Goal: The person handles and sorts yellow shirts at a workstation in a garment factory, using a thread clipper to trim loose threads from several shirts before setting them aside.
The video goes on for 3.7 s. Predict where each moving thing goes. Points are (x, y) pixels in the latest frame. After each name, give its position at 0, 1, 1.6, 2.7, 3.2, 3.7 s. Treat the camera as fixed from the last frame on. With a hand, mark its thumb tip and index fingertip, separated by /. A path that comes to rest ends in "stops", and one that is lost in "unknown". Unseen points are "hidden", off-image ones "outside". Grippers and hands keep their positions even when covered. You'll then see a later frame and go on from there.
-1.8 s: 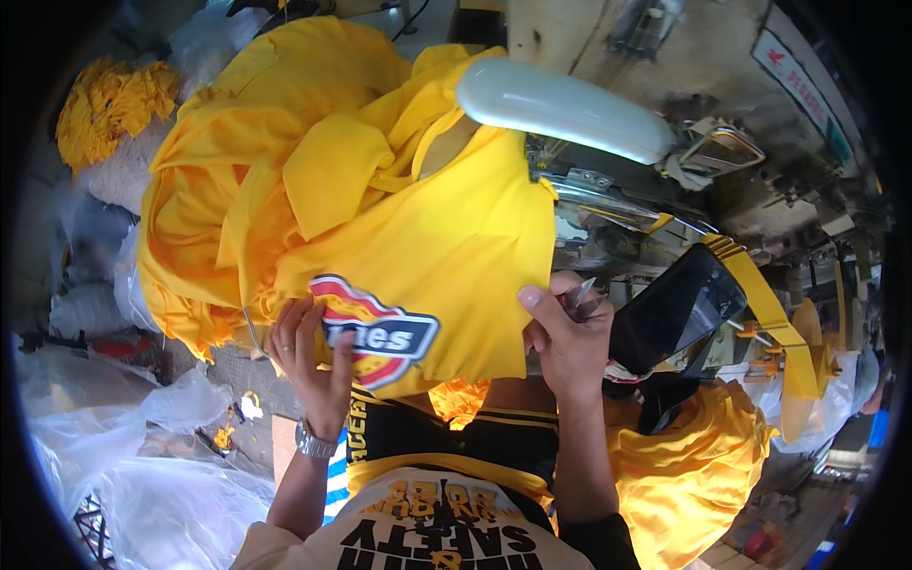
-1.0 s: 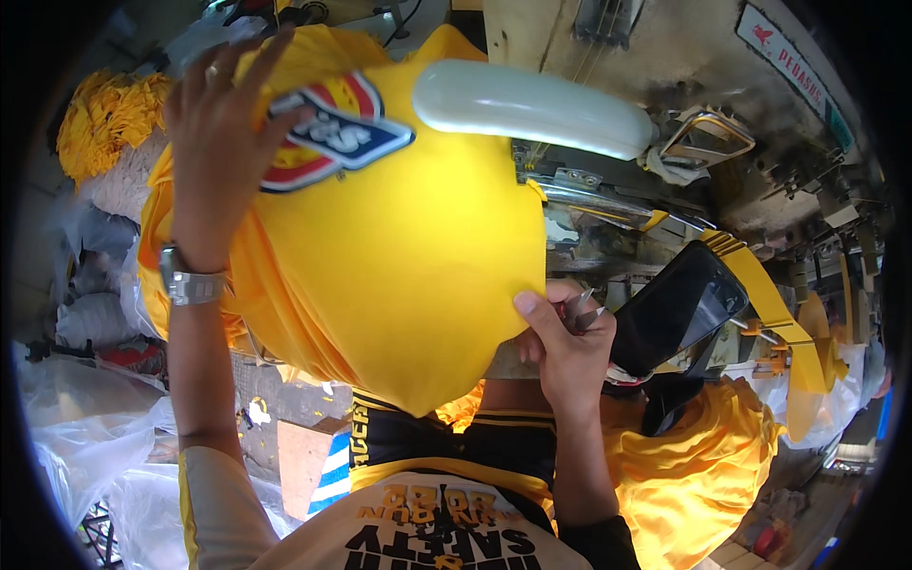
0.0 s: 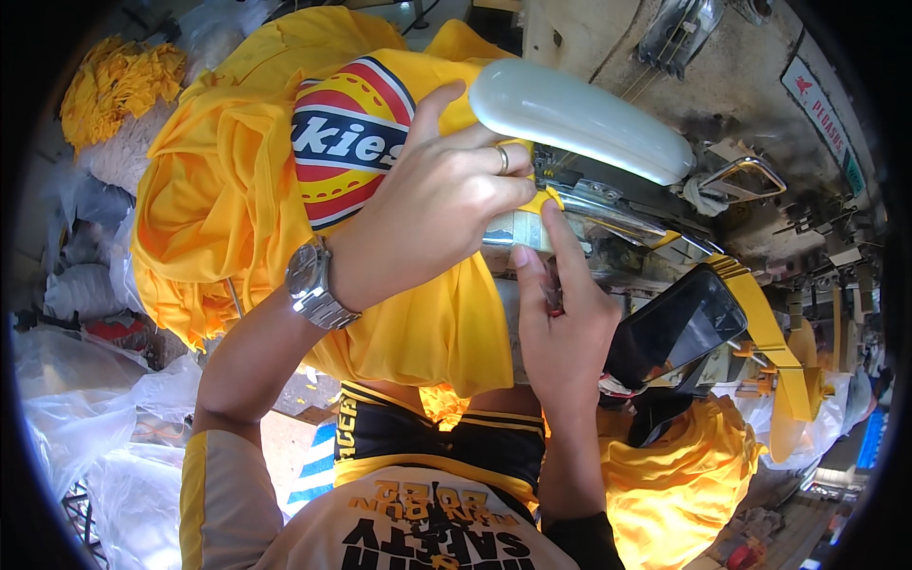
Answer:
yellow Dickies shirt: (321, 207) (323, 228) (325, 259) (212, 120) (504, 115) hidden
small metal thread clipper: (553, 296) hidden (423, 299) hidden hidden hidden
left hand: (502, 201)/(521, 198) (438, 275)/(444, 246) (242, 273)/(203, 223) unknown
right hand: (524, 259)/(553, 206) (522, 209)/(551, 209) (382, 320)/(400, 257) unknown

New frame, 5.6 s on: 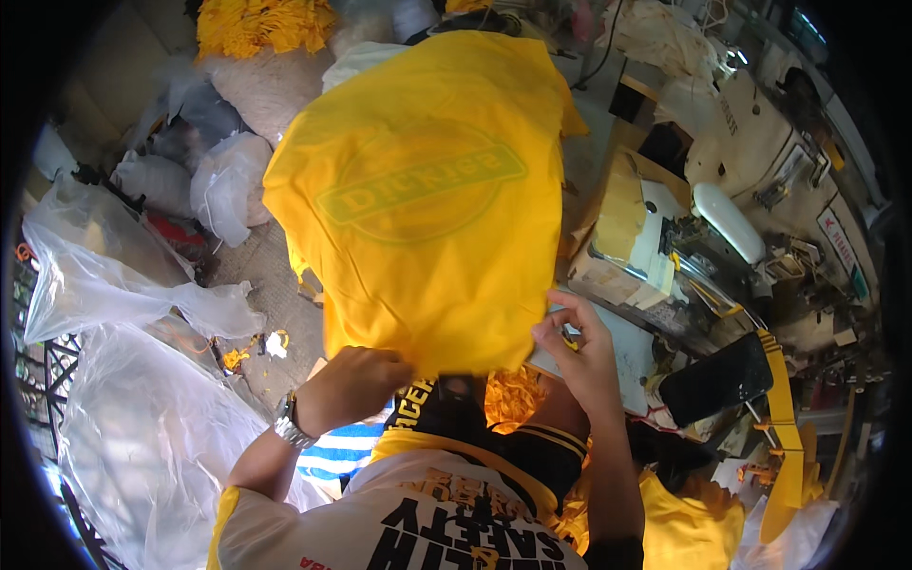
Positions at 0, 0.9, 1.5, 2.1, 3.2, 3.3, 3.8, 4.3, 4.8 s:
yellow Dickies shirt: (428, 207) (437, 203) (424, 212) (433, 208) (486, 187) (487, 180) (507, 185) (504, 187) (497, 192)
small metal thread clipper: (570, 336) (468, 394) (466, 399) (488, 399) (579, 332) (601, 348) (575, 393) (596, 343) (587, 349)
left hand: (402, 388)/(406, 382) (428, 336)/(431, 334) (423, 349)/(422, 335) (388, 412)/(414, 374) (536, 239)/(557, 233) (557, 260)/(575, 254) (556, 322)/(569, 321) (577, 332)/(604, 300) (588, 330)/(625, 296)
right hand: (538, 331)/(550, 301) (457, 407)/(458, 382) (459, 409)/(463, 384) (475, 399)/(492, 383) (534, 331)/(538, 315) (554, 345)/(558, 337) (567, 402)/(573, 381) (583, 341)/(590, 335) (606, 350)/(615, 345)

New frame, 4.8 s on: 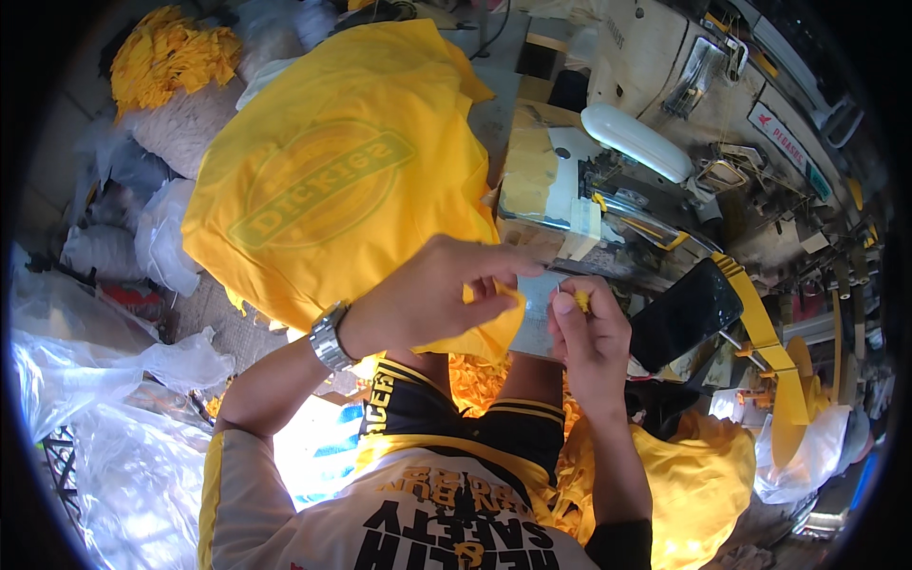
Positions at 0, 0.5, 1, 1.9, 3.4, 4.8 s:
yellow Dickies shirt: (349, 185) (361, 173) (354, 177) (353, 167) (331, 212) (426, 215)
small metal thread clipper: (519, 317) (510, 326) (550, 303) (538, 305) (423, 267) hidden
left hand: (509, 298)/(538, 252) (518, 211)/(534, 199) (511, 218)/(520, 200) (497, 228)/(504, 203) (467, 26)/(451, 40) (559, 250)/(583, 212)
right hand: (539, 313)/(549, 305) (505, 344)/(511, 329) (526, 302)/(543, 286) (512, 284)/(509, 283) (380, 256)/(398, 250) (554, 369)/(542, 369)

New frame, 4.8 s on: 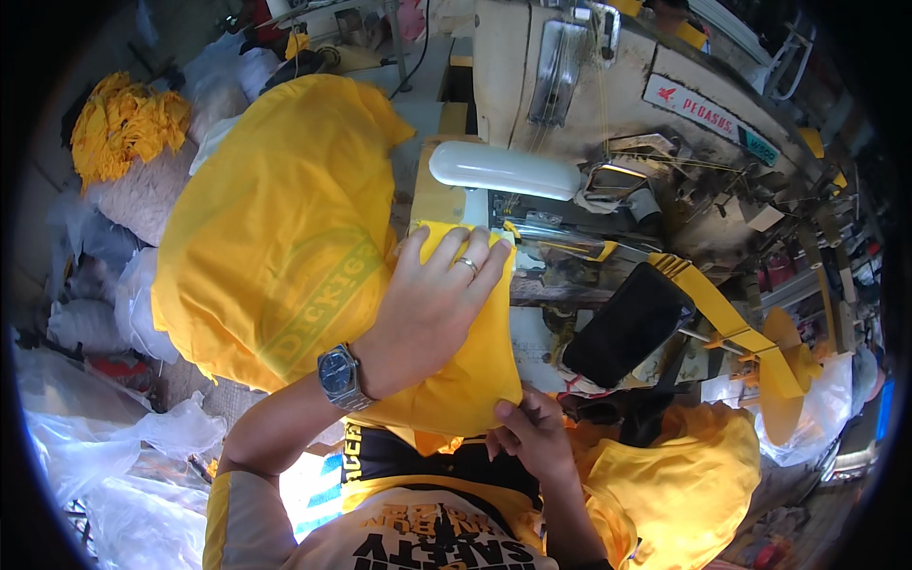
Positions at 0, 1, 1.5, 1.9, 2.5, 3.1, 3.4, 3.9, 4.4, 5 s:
yellow Dickies shirt: (342, 278) (415, 277) (402, 282) (378, 272) (404, 304) (406, 260) (412, 258) (401, 264) (379, 256) (412, 278)
small metal thread clipper: hidden (528, 353) (545, 310) (544, 283) (536, 334) (533, 318) (532, 302) (552, 332) (547, 300) (521, 335)
left hand: (475, 289)/(493, 245) (415, 189)/(409, 163) (407, 219)/(383, 197) (475, 272)/(489, 251) (472, 235)/(482, 214) (461, 165)/(460, 150) (397, 278)/(405, 257) (479, 280)/(479, 252) (485, 268)/(493, 253) (358, 239)/(366, 213)
right hand: (500, 402)/(489, 404) (489, 349)/(481, 336) (497, 311)/(494, 298) (497, 290)/(490, 281) (498, 320)/(500, 322) (500, 302)/(500, 312) (497, 295)/(497, 304) (507, 328)/(502, 318) (498, 295)/(513, 275) (490, 318)/(493, 329)

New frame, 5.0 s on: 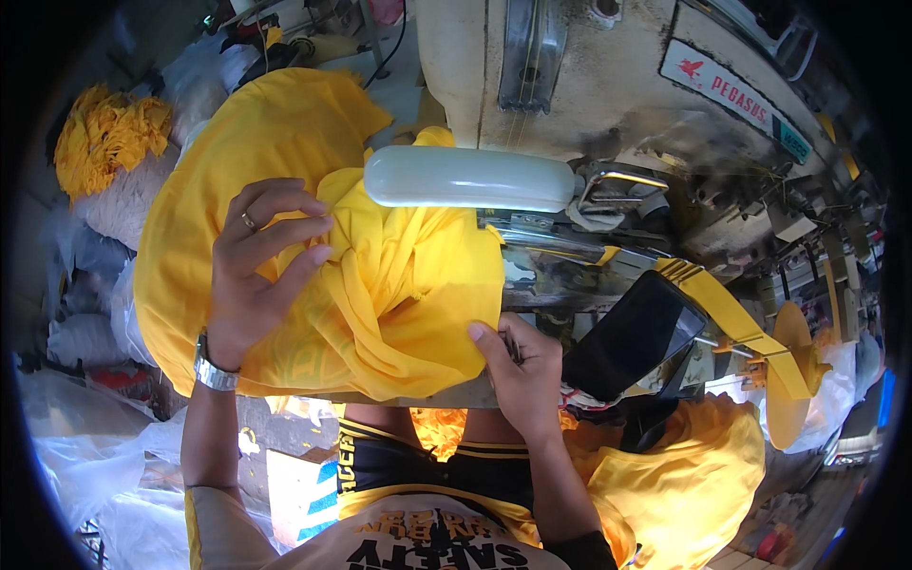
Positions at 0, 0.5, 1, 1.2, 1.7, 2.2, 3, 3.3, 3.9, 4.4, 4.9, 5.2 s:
yellow Dickies shirt: (385, 292) (387, 293) (395, 295) (404, 290) (328, 292) (295, 266) (354, 328) (368, 309) (385, 319) (388, 301) (380, 314) (403, 308)
small metal thread clipper: (512, 346) (514, 333) (518, 322) (526, 317) (520, 375) (508, 363) (538, 382) (548, 388) (528, 357) (513, 362) (521, 365) (533, 359)
left hand: (319, 255)/(325, 226) (304, 342)/(313, 331) (366, 387)/(356, 383) (384, 382)/(375, 379) (295, 274)/(292, 253) (258, 137)/(253, 129) (328, 368)/(353, 290) (303, 355)/(320, 346) (287, 324)/(304, 280) (361, 435)/(369, 429) (369, 427)/(359, 414) (370, 449)/(394, 376)
right hand: (476, 329)/(480, 340) (480, 319)/(480, 330) (490, 310)/(483, 318) (495, 306)/(492, 314) (441, 356)/(437, 334) (477, 370)/(482, 355) (433, 474)/(424, 472) (488, 393)/(496, 390) (484, 341)/(484, 353) (482, 351)/(503, 363) (476, 360)/(481, 366) (485, 355)/(487, 362)

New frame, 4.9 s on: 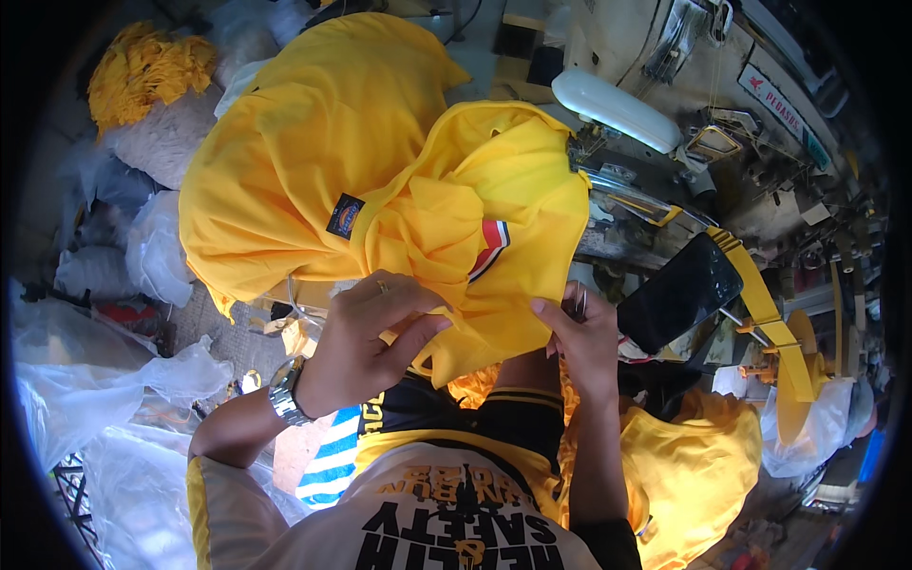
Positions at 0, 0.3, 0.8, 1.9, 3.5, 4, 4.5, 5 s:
yellow Dickies shirt: (463, 235) (481, 236) (467, 233) (459, 183) (425, 167) (400, 171) (383, 166) (346, 179)
small metal thread clipper: (579, 306) (594, 299) (588, 312) (585, 281) (585, 273) (604, 269) (517, 275) (591, 249)
left hand: (444, 339)/(437, 324) (427, 372)/(482, 286) (380, 242)/(383, 178) (386, 157)/(373, 63) (527, 287)/(559, 276) (524, 230)/(553, 217) (522, 172)/(552, 163) (493, 182)/(508, 146)
right hand: (538, 296)/(540, 304) (552, 289)/(550, 298) (551, 306)/(548, 320) (552, 259)/(545, 274) (552, 253)/(561, 266) (567, 241)/(581, 217) (509, 270)/(544, 196) (577, 267)/(595, 232)

